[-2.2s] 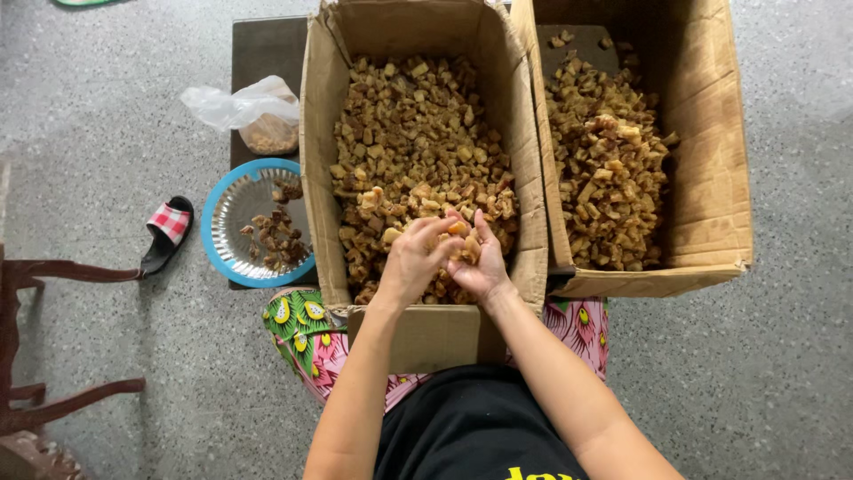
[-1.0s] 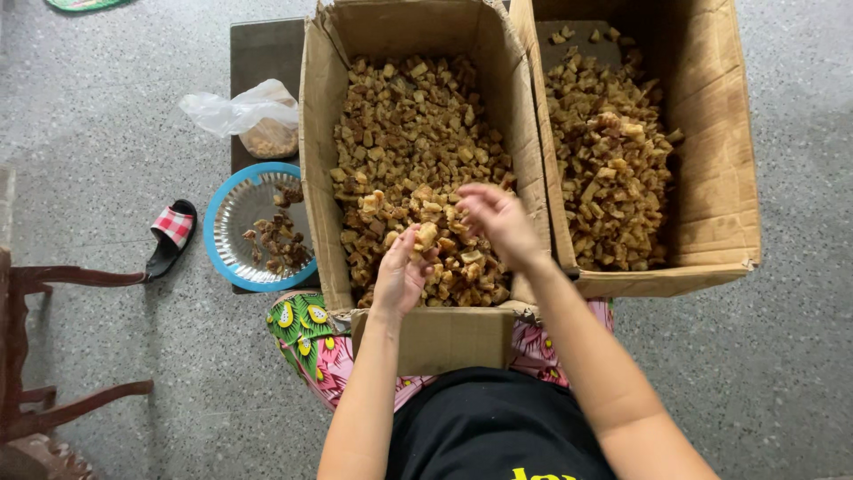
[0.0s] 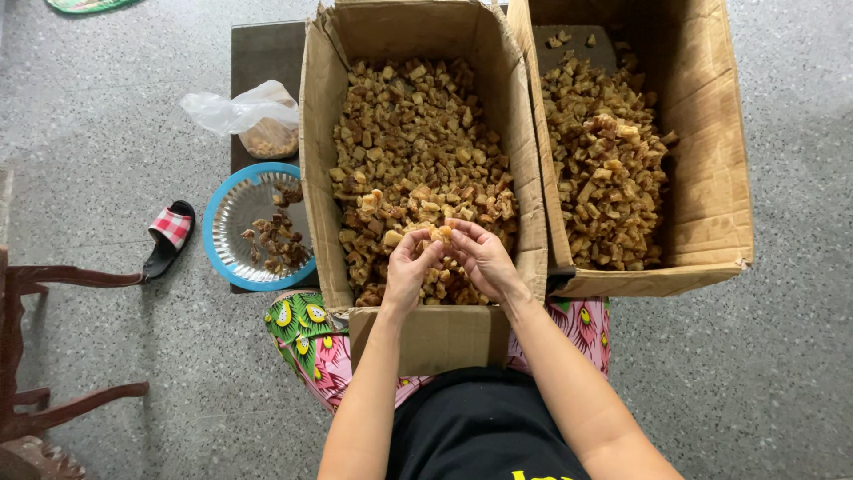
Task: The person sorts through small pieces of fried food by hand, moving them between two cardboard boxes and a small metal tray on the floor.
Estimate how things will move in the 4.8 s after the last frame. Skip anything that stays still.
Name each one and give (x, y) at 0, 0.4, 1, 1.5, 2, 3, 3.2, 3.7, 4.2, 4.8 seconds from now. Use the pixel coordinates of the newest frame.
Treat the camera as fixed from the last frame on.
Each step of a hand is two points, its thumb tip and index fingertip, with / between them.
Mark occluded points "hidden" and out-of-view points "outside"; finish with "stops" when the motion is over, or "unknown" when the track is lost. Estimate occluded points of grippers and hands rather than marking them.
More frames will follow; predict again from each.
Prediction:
handful of golden fried pieces: (439, 236) (438, 239) (439, 239) (435, 242) (446, 241) (450, 246) (466, 248) (630, 138) hidden hidden
handful of golden fried pieces: hidden hidden hidden hidden hidden hidden hidden hidden (460, 213) (437, 238)
left hand: (437, 244)/(434, 231) (417, 238)/(427, 226) (432, 239)/(436, 228) (421, 242)/(427, 232) (412, 246)/(413, 236) (438, 248)/(444, 238) (471, 247)/(478, 234) (496, 224)/(508, 204) (446, 206)/(454, 201) (440, 238)/(437, 225)
right hand: (458, 231)/(449, 221) (465, 225)/(447, 222) (460, 230)/(444, 228) (445, 241)/(431, 235) (470, 223)/(452, 221) (464, 233)/(451, 228) (477, 218)/(454, 224) (687, 101)/(645, 126) (535, 173)/(527, 165) (453, 236)/(444, 229)

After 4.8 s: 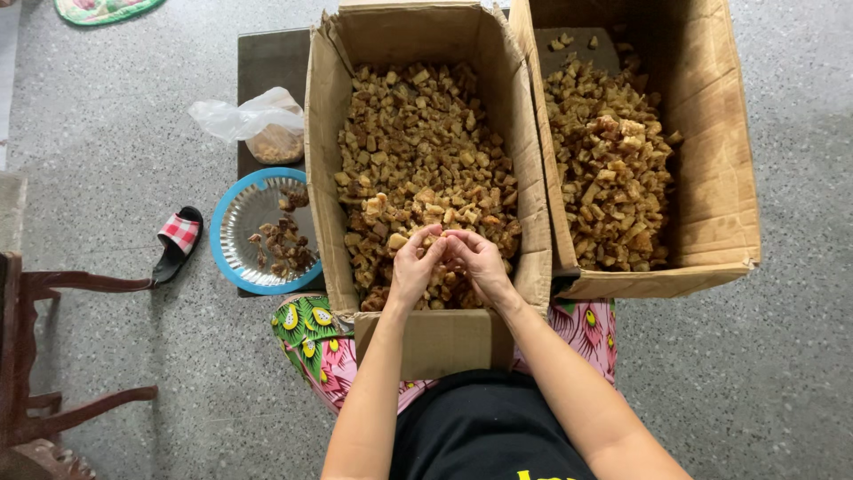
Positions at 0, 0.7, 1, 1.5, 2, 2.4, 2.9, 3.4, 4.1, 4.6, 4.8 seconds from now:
handful of golden fried pieces: (439, 243) (448, 242) (451, 241) (452, 238) (455, 247) (440, 242) stops
left hand: (442, 242)/(439, 230) (406, 226)/(424, 231) (447, 242)/(447, 234) (430, 236)/(441, 239) (437, 241)/(445, 232) (429, 237)/(432, 230) (420, 233)/(434, 233) (424, 234)/(433, 227) (433, 240)/(428, 230) (427, 239)/(427, 231) (442, 247)/(440, 234)
right hand: (455, 240)/(446, 234) (472, 234)/(462, 228) (469, 232)/(460, 224) (474, 231)/(464, 223) (486, 221)/(470, 227) (456, 239)/(446, 236) (462, 247)/(455, 241) (458, 242)/(454, 231) (453, 244)/(460, 236) (457, 239)/(446, 236) (457, 239)/(445, 240)

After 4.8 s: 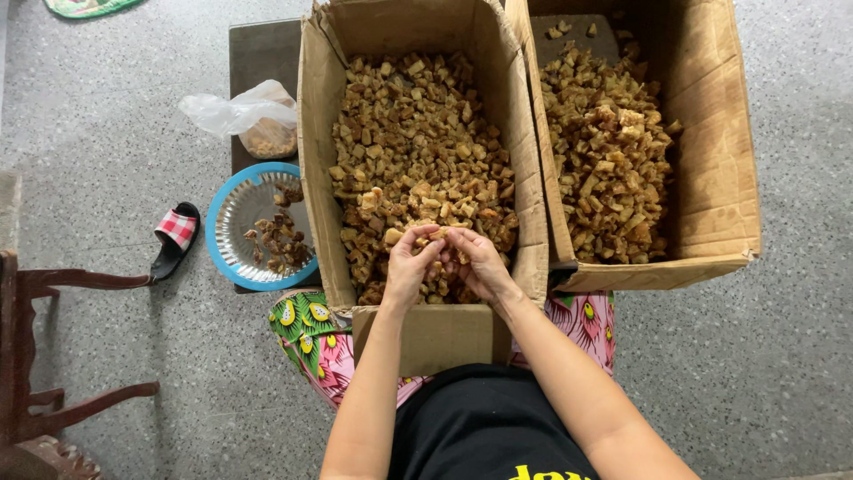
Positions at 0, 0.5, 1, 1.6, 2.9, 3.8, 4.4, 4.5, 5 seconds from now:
handful of golden fried pieces: (437, 241) (441, 248) (467, 241) (491, 220) (450, 242) stops
left hand: (440, 241)/(437, 228) (420, 228)/(428, 230) (441, 238)/(444, 221) (412, 233)/(423, 218) (420, 228)/(426, 221) (413, 227)/(418, 227) (282, 218)/(280, 207) (314, 217)/(309, 203) (445, 241)/(442, 223)
right hand: (454, 233)/(443, 234) (455, 241)/(443, 231) (493, 216)/(461, 215) (497, 196)/(484, 201) (458, 220)/(452, 225) (459, 225)/(450, 228) stops

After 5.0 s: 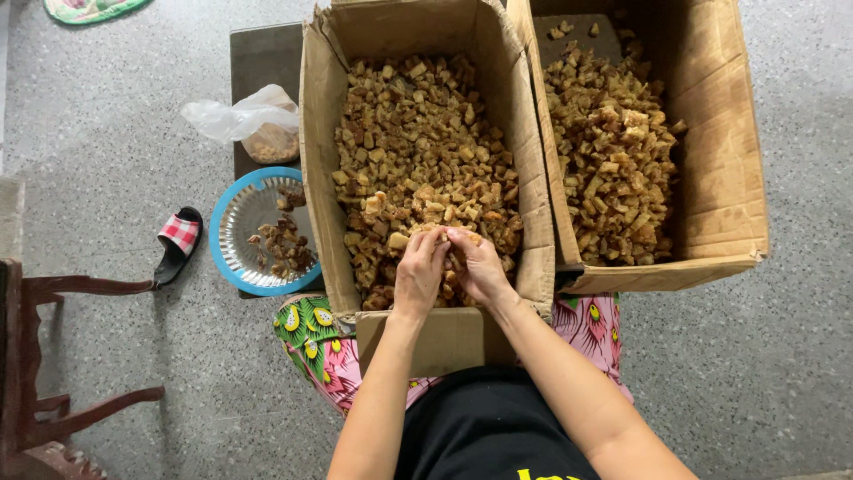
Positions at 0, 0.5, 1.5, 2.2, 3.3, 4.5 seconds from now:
left hand: (445, 244)/(442, 226) (415, 225)/(430, 224) (451, 239)/(461, 222) (402, 228)/(402, 219) (416, 247)/(393, 216) (409, 232)/(420, 223)
right hand: (453, 230)/(445, 230) (446, 240)/(438, 226) (476, 219)/(447, 223) (483, 214)/(461, 215) (449, 223)/(439, 208) (444, 232)/(433, 236)

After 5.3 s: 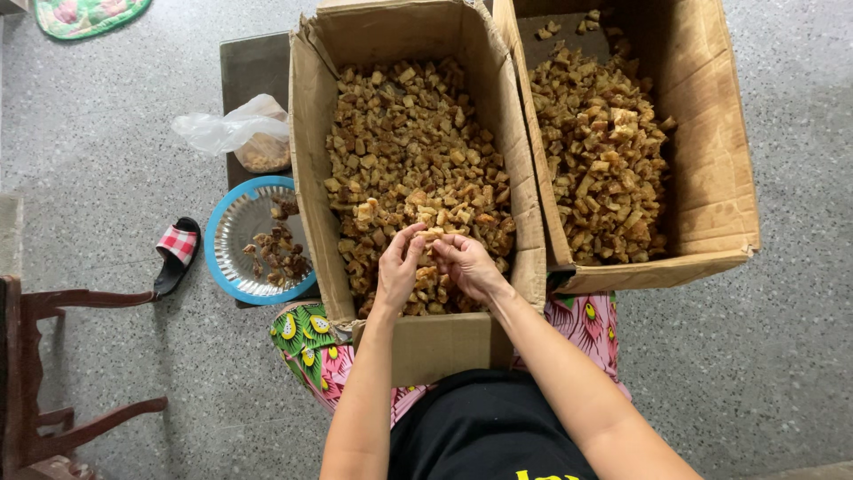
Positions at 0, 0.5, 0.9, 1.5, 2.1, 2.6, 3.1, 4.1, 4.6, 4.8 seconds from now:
handful of golden fried pieces: (431, 239) (425, 248) (445, 248) (433, 244) (427, 242) (444, 246) (451, 248) (451, 250) (459, 242) (470, 231)
left hand: (422, 238)/(423, 224) (397, 227)/(416, 226) (404, 229)/(418, 230) (410, 231)/(418, 240) (411, 235)/(427, 233) (406, 232)/(420, 240) (393, 230)/(414, 234) (433, 250)/(435, 226) (426, 237)/(415, 210) (383, 226)/(380, 215)
right hand: (441, 241)/(435, 240) (426, 260)/(427, 242) (457, 230)/(451, 238) (448, 237)/(436, 231) (439, 242)/(430, 228) (459, 228)/(440, 224) (474, 216)/(449, 224) (458, 226)/(443, 228) (482, 212)/(451, 214) (485, 208)/(469, 207)

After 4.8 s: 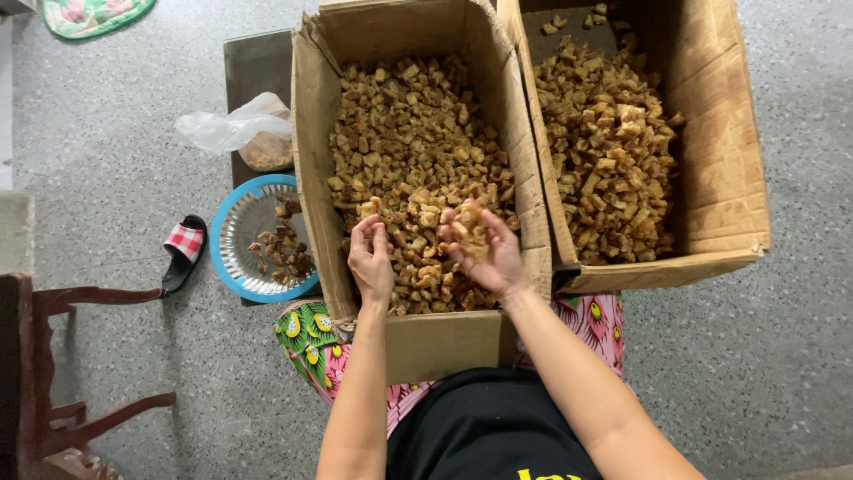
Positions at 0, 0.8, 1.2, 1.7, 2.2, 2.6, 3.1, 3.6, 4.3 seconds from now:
handful of golden fried pieces: hidden hidden (425, 229) (430, 244) (442, 234) (440, 236) (446, 236) (442, 243) (448, 247)
left hand: (382, 226)/(379, 215) (469, 247)/(445, 203) (423, 230)/(420, 218) (421, 245)/(427, 220) (431, 243)/(427, 225) (430, 244)/(430, 228) (434, 247)/(426, 223) (436, 245)/(436, 235) (423, 237)/(431, 226)
right hand: (484, 207)/(468, 206) (572, 119)/(585, 102) (469, 215)/(461, 207) (446, 232)/(431, 223) (461, 222)/(438, 230) (458, 222)/(441, 232) (460, 228)/(442, 216) (473, 217)/(443, 224) (467, 217)/(445, 222)

